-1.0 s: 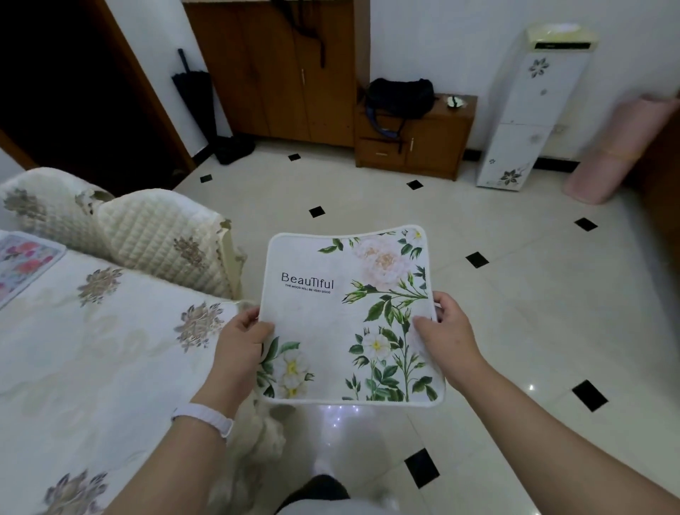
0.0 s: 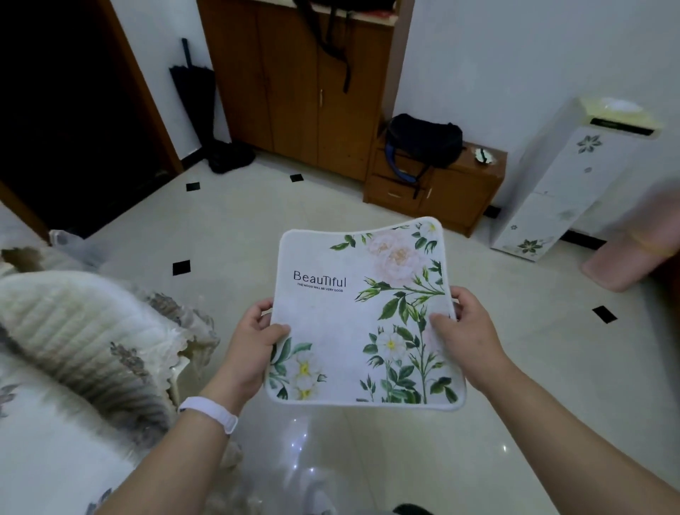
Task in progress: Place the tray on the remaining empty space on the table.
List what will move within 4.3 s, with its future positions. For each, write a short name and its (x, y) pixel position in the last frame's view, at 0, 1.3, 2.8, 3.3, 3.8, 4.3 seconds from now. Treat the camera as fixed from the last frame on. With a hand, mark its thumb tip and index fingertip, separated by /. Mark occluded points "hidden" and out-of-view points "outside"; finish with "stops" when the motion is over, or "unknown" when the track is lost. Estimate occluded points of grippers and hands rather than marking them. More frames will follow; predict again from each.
white floral tray with "Beautiful" lettering: (364, 315) (150, 203) outside outside stops
left hand: (286, 332)/(283, 306) (102, 260)/(80, 252) outside (25, 500)/outside (73, 417)/(44, 504) (79, 414)/(62, 485)
right hand: (436, 314)/(434, 295) (182, 169)/(171, 160) outside outside (2, 372)/outside (12, 370)/outside

